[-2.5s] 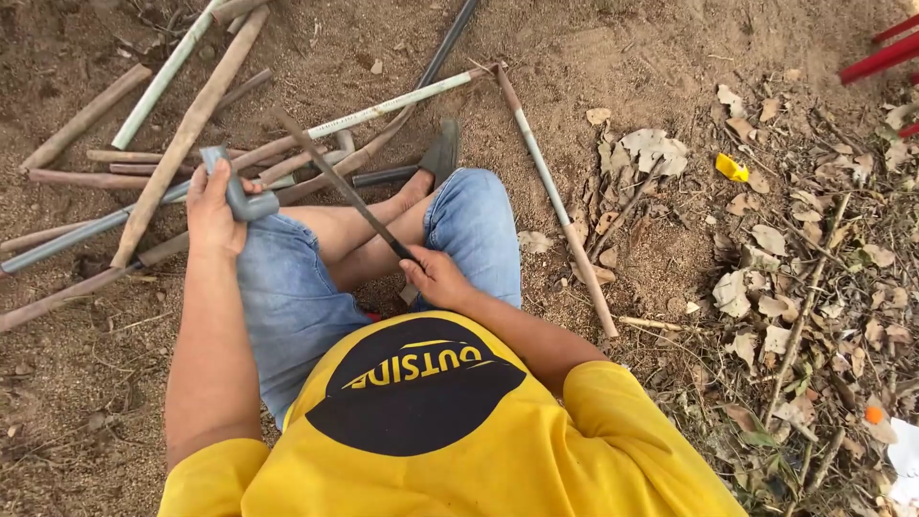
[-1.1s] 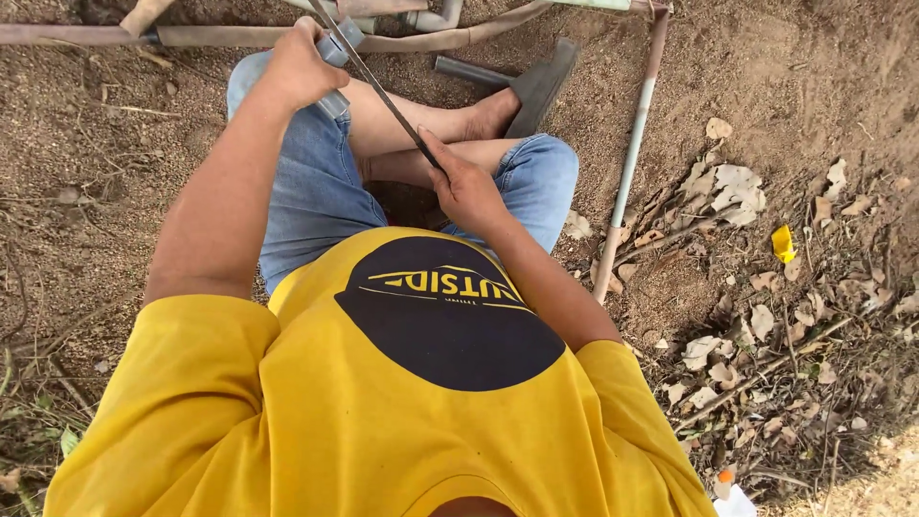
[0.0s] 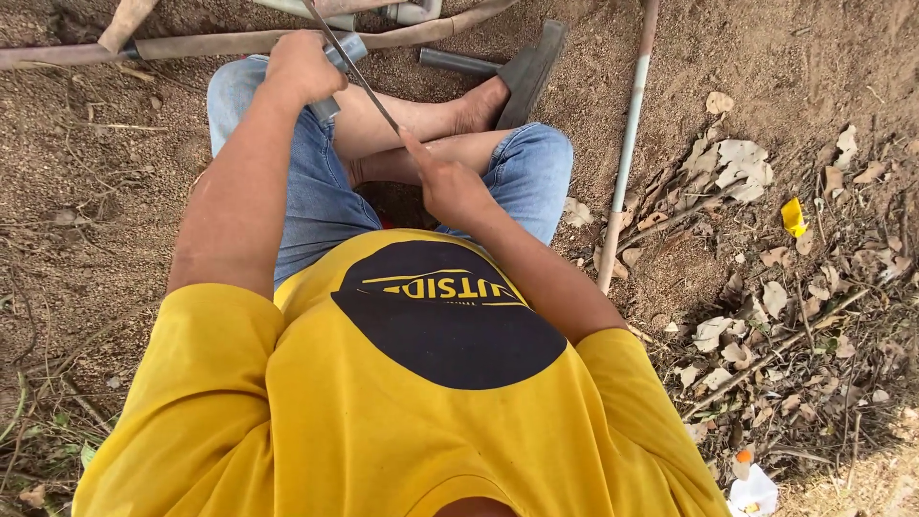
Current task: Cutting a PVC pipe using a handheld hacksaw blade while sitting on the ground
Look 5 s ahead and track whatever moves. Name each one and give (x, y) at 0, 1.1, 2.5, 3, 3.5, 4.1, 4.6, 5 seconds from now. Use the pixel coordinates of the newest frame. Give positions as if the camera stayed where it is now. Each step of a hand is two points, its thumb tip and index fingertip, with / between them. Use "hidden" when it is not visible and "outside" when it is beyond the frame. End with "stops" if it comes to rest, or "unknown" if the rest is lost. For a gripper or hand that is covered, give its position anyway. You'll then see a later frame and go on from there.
gray PVC pipe piece with elbow: (339, 60) (352, 73) (332, 56) hidden hidden (330, 50) (322, 37) (324, 42)
hacksaw blade: (358, 72) (357, 68) (352, 77) hidden hidden (372, 58) (370, 72) (358, 77)
left hand: (334, 83)/(323, 66) (343, 95)/(336, 87) (337, 83)/(318, 71) outside outside (337, 58)/(342, 29) (317, 65)/(307, 42) (322, 74)/(314, 52)

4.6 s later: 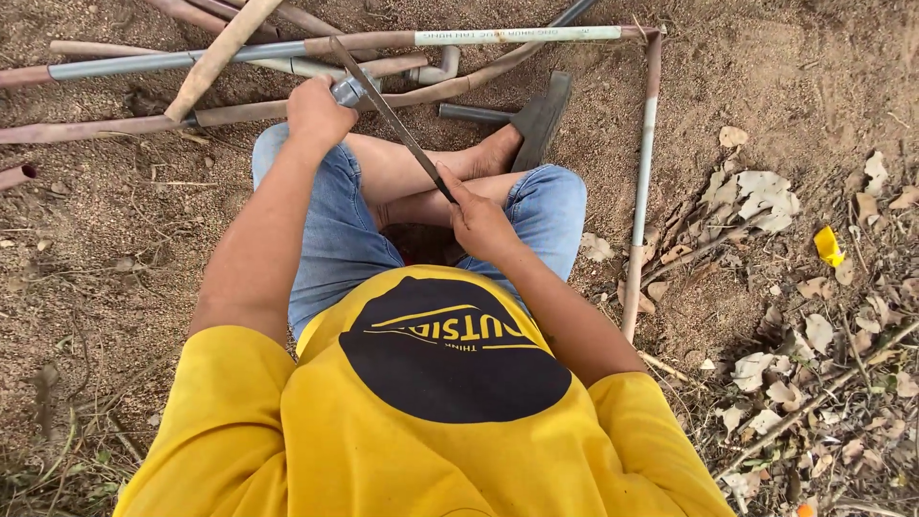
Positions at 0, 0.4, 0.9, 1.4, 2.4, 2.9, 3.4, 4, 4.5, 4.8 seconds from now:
hacksaw blade: (391, 118) (380, 123) (373, 116) (366, 104) (361, 94) (357, 88) (367, 93) (363, 85) (376, 105) (377, 106)
left hand: (346, 115)/(337, 96) (351, 122)/(344, 104) (346, 113)/(341, 99) (343, 103)/(339, 86) (352, 110)/(347, 90) (353, 107)/(349, 90) (354, 104)/(351, 82) stops
right hand: (456, 212)/(442, 166) (455, 220)/(435, 174) (449, 223)/(424, 169) (439, 209)/(417, 156) (418, 206)/(404, 141) (418, 207)/(408, 140) (430, 212)/(420, 148) (432, 207)/(420, 143) (434, 220)/(424, 158) (432, 227)/(424, 164)

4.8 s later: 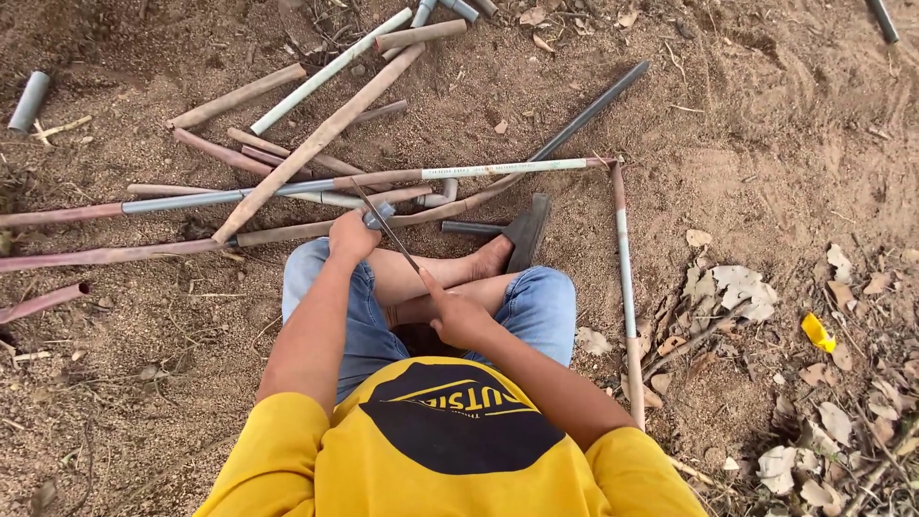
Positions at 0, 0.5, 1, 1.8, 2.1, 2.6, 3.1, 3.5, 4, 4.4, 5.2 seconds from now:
gray PVC pipe piece with elbow: (376, 217) (376, 219) (379, 221) (371, 211) (384, 229) (384, 231) (380, 229) (377, 227) (384, 232) (384, 235) (397, 229)
hacksaw blade: (388, 230) (379, 222) (376, 217) (388, 235) (386, 225) (394, 239) (404, 250) (383, 228) (382, 226) (405, 254) (395, 215)
left hand: (371, 233)/(365, 217) (368, 235)/(366, 224) (367, 239)/(366, 223) (365, 233)/(360, 217) (377, 240)/(373, 229) (373, 247)/(370, 230) (371, 246)/(372, 236) (369, 243)/(365, 228) (370, 247)/(370, 235) (374, 249)/(373, 244) (379, 245)/(385, 236)
right hand: (436, 321)/(426, 270) (426, 316)/(416, 264) (424, 308)/(414, 257) (451, 312)/(431, 277) (445, 298)/(427, 264) (454, 312)/(432, 279) (465, 330)/(446, 289) (446, 305)/(425, 269) (433, 307)/(421, 264) (460, 325)/(446, 289) (445, 295)/(433, 257)

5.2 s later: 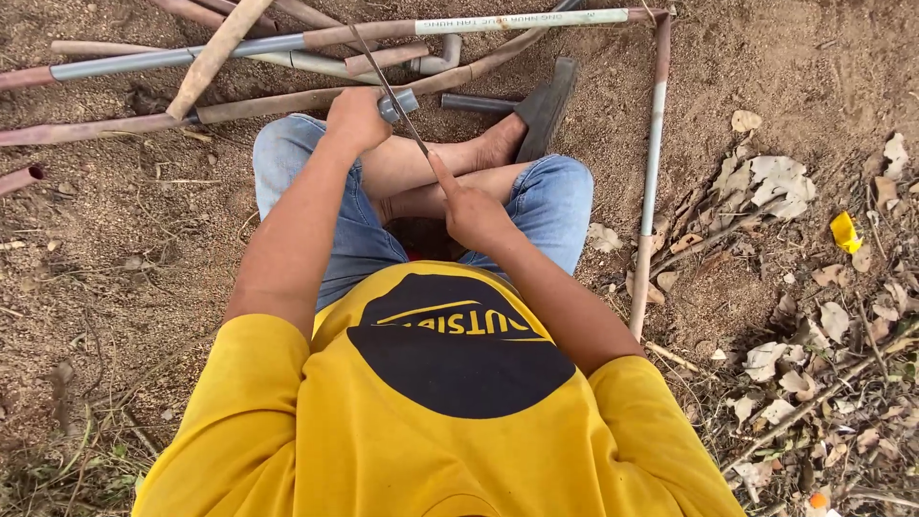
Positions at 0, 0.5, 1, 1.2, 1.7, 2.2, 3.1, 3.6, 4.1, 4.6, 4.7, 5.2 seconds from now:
gray PVC pipe piece with elbow: (395, 106) (367, 82) (371, 88) (381, 99) (376, 107) (370, 99) (376, 99) (374, 96) (384, 114) (382, 108) (383, 114) (379, 103)
hacksaw blade: (391, 95) (373, 87) (392, 115) (379, 96) (383, 117) (392, 132) (382, 117) (375, 100) (390, 122) (399, 136) (390, 126) (399, 136)
left hand: (373, 127)/(380, 114) (355, 106)/(354, 94) (354, 110)/(355, 96) (359, 118)/(362, 101) stops
right hand: (449, 203)/(438, 156) (442, 194)/(423, 145) (454, 211)/(438, 166) (437, 205)/(423, 149) (439, 229)/(429, 168) (450, 242)/(441, 182) (436, 231)/(425, 168) (433, 222)/(424, 156) (440, 229)/(435, 167) (450, 245)/(444, 181) (440, 236)/(434, 172) (448, 249)/(443, 185)

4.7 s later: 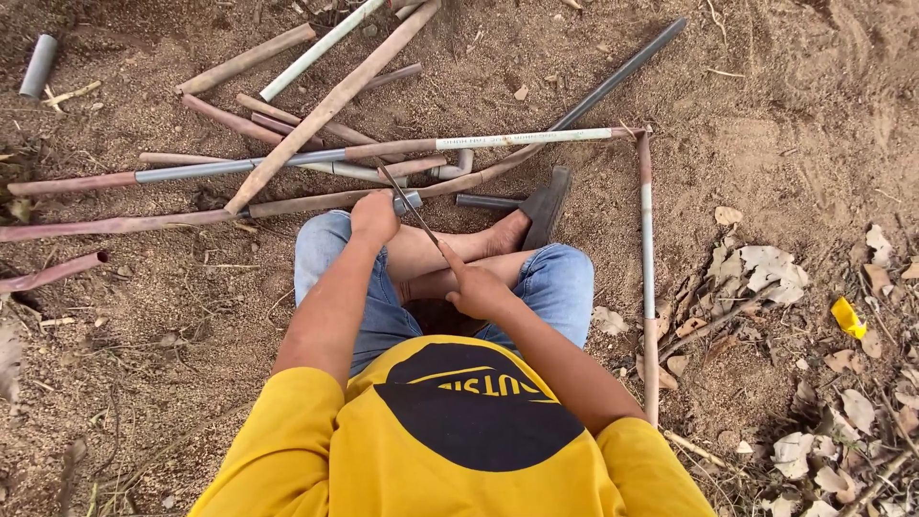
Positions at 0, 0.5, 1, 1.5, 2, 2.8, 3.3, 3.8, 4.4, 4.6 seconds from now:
gray PVC pipe piece with elbow: (405, 204) (401, 196) (403, 194) (389, 183) (411, 177) (402, 160) (393, 149) (392, 144) (382, 134) (387, 128)
hacksaw blade: (411, 208) (418, 216) (427, 225) (413, 212) (425, 196) (411, 171) (408, 169) (404, 160) (402, 157) (411, 159)
left hand: (386, 210)/(386, 202) (384, 208)/(385, 199) (386, 207)/(389, 197) (377, 203)/(376, 197) (398, 195)/(390, 183) (396, 184)/(389, 161) (383, 174)/(377, 164) (383, 179)/(382, 164) (366, 157)/(359, 146) (370, 153)/(368, 142)
right hand: (453, 299)/(447, 245) (460, 310)/(455, 254) (469, 315)/(464, 263) (457, 303)/(453, 251) (465, 294)/(460, 241) (462, 279)/(454, 230) (466, 270)/(459, 227) (462, 263)/(456, 218) (466, 270)/(455, 226) (468, 270)/(458, 223)

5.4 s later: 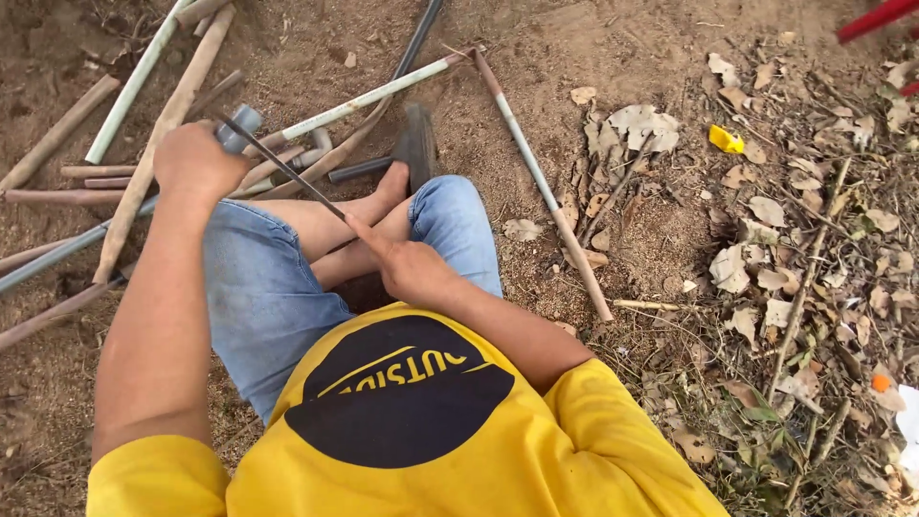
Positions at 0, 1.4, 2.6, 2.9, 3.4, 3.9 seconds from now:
gray PVC pipe piece with elbow: (235, 131) hidden (156, 163) (140, 147) (163, 178) (199, 181)
hacksaw blade: (284, 168) (160, 185) (161, 180) (178, 185) (191, 204) (179, 183)
right hand: (385, 263)/(354, 215) (296, 261)/(244, 217) (313, 279)/(270, 234) (315, 279)/(277, 235) (312, 283)/(278, 240) (294, 280)/(257, 231)

